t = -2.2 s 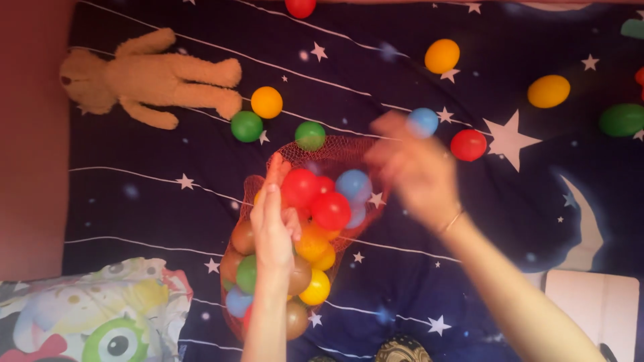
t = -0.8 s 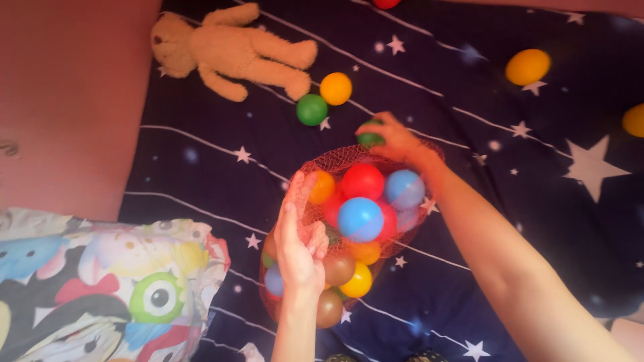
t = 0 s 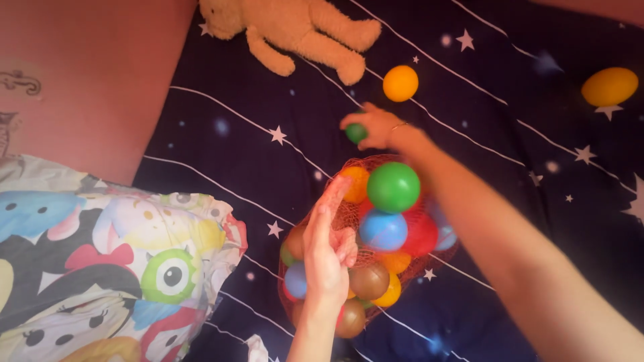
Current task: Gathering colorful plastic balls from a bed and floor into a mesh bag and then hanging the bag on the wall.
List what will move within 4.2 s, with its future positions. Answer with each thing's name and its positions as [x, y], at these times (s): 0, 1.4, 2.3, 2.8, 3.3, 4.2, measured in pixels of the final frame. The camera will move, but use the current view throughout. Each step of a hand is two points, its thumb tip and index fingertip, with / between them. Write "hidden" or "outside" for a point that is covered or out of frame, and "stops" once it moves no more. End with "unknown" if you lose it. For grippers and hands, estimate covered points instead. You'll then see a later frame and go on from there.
red mesh bag of balls: [362, 241] [377, 264] [558, 318] [565, 285] [572, 279] [517, 239]
green plastic ball: [393, 187] [417, 190] [634, 323] [621, 276] hidden hidden
green plastic ball: outside outside outside outside outside [608, 197]
yellow plastic ball: outside outside outside outside outside [591, 191]
yellow plastic ball: [610, 86] [610, 86] [610, 86] [610, 86] [610, 86] [555, 164]
left hand: [325, 206]/[340, 180] [345, 215]/[368, 197] [603, 249]/[604, 238] [593, 224]/[593, 199] [623, 204]/[615, 174] [504, 119]/[509, 102]
right hand: [362, 151]/[342, 128] [383, 262]/[363, 239] outside [608, 195]/[611, 146] [634, 267]/outside [530, 181]/[525, 134]

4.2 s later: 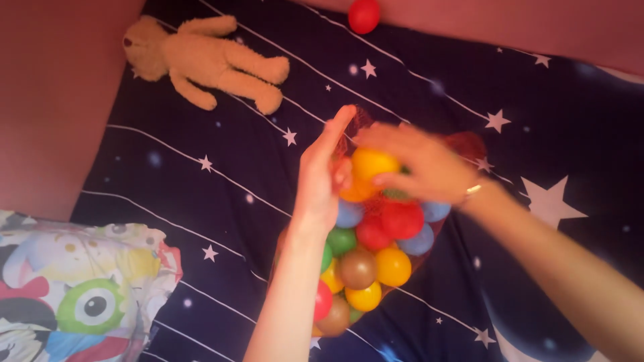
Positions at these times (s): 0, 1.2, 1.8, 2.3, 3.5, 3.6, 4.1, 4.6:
red mesh bag of balls: [362, 236] [347, 241] [340, 243] [347, 251] [307, 246] [306, 252] [300, 245] [295, 244]
green plastic ball: [397, 191] [336, 85] stops
yellow plastic ball: [374, 165] [363, 156] [269, 136] [269, 136] [269, 136] [269, 136] [300, 133] [265, 152]
red plastic ball: [363, 15] [336, 12] [341, 18] [308, 120] hidden hidden hidden hidden
blue plastic ball: hidden [403, 165] [383, 124] [383, 124] [384, 105] [341, 131] [287, 201] [285, 208]
left hand: [329, 127]/[349, 111] [370, 163]/[363, 146] [361, 171]/[354, 160] [374, 164]/[362, 149] [278, 236]/[265, 183] [286, 233]/[269, 184] [284, 238]/[262, 192] [293, 248]/[270, 209]
right hand: [376, 181]/[361, 139] [347, 43]/[335, 4] [346, 45]/[339, 14] [313, 139]/[298, 121] [372, 111]/[387, 83] [336, 146]/[345, 106] [309, 138]/[295, 134] [274, 159]/[254, 149]

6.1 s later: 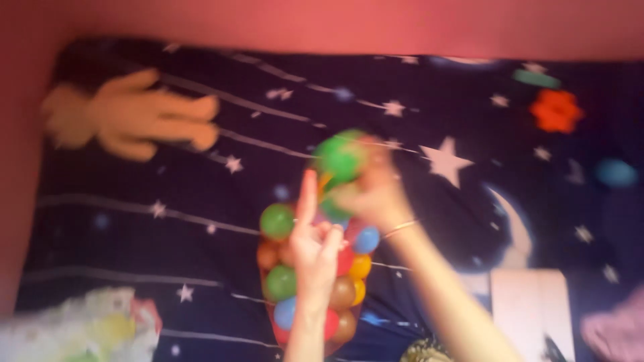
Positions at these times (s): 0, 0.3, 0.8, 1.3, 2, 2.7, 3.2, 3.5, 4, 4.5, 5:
red mesh bag of balls: [317, 271] [413, 285] [496, 245] [500, 245] outside outside hidden outside outside hidden hidden
blue plastic ball: [616, 173] [616, 173] [623, 179] [588, 185] hidden hidden hidden hidden hidden hidden hidden
left hand: [339, 230]/[308, 179] [427, 253]/[414, 181] [506, 208]/[494, 155] [515, 215]/[501, 164] outside/[375, 275] unknown
right hand: [337, 191]/[353, 144] [394, 275]/[387, 274] [583, 193]/[627, 168] [564, 188]/[587, 169] [491, 334]/[503, 329] outside unknown

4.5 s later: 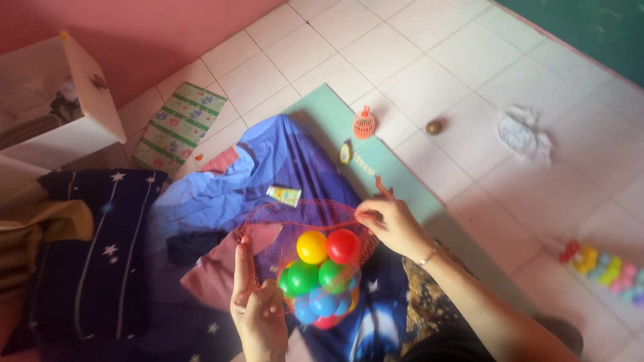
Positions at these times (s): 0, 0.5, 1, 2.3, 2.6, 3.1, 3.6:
red mesh bag of balls: [315, 266] [397, 114] [415, 40] outside outside outside outside
brown plastic ball: [434, 127] [434, 127] [444, 161] outside outside outside outside
left hand: [266, 291]/[241, 247] [349, 130]/[345, 111] [400, 48]/[385, 31] outside outside outside outside
right hand: [359, 219]/[359, 217] [424, 127]/[429, 117] [440, 163]/[437, 157] outside outside outside outside

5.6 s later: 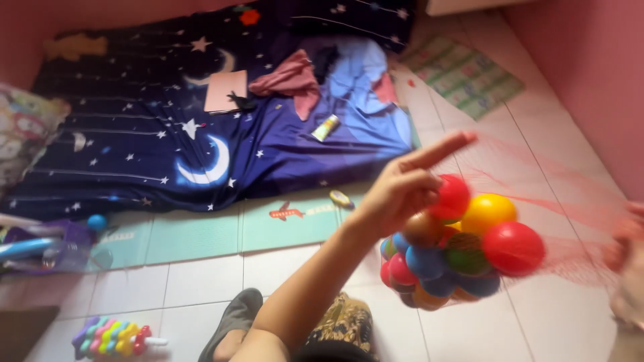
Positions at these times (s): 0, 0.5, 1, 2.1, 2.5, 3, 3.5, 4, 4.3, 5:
red mesh bag of balls: [463, 241] [384, 189] [307, 219] [75, 182] [54, 195] [80, 212] [60, 201] [11, 185] [7, 181] [95, 178]
brown plastic ball: [423, 229] [347, 228] [281, 227] hidden hidden hidden hidden hidden hidden hidden
red plastic ball: [449, 196] [373, 194] [273, 202] [40, 177] [22, 186] [65, 215] [43, 201] outside outside hidden
blue plastic ball: [97, 223] [97, 223] [97, 223] [97, 223] [97, 223] [91, 175] [116, 168] [0, 133] outside [73, 177]
left hand: [438, 183]/[463, 129] [405, 170]/[415, 139] [251, 162]/[251, 115] [38, 189]/[21, 177] [33, 212]/[18, 207] [69, 243]/[46, 248] [57, 224]/[39, 227] [4, 208]/outside [1, 187]/outside [66, 176]/[54, 175]

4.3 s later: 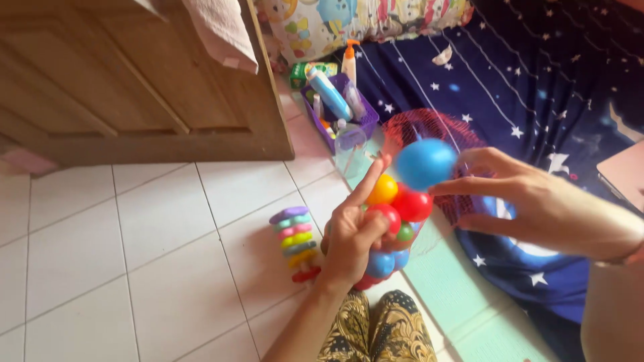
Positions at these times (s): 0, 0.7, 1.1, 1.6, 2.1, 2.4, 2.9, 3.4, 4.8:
red mesh bag of balls: [397, 216] [414, 222] [410, 214] [420, 197] [413, 211] [447, 216] [431, 214] [437, 197] [436, 206]
blue plastic ball: [426, 164] [417, 195] [427, 181] [440, 163] [421, 194] [452, 196] [465, 187] [463, 152] hidden
left hand: [386, 216]/[377, 159] [414, 220]/[402, 187] [434, 197]/[441, 191] [450, 178]/[432, 167] [434, 208]/[442, 205] [469, 254]/[466, 262] [431, 202]/[435, 207] [443, 187]/[440, 193] [439, 195]/[444, 192]
right hand: [472, 217]/[448, 186] [424, 213]/[417, 205] [448, 183]/[458, 164] [440, 159]/[437, 171] [490, 189]/[477, 199] [510, 233]/[513, 239] [466, 232]/[462, 224] [461, 189]/[452, 190] [449, 195]/[468, 168]

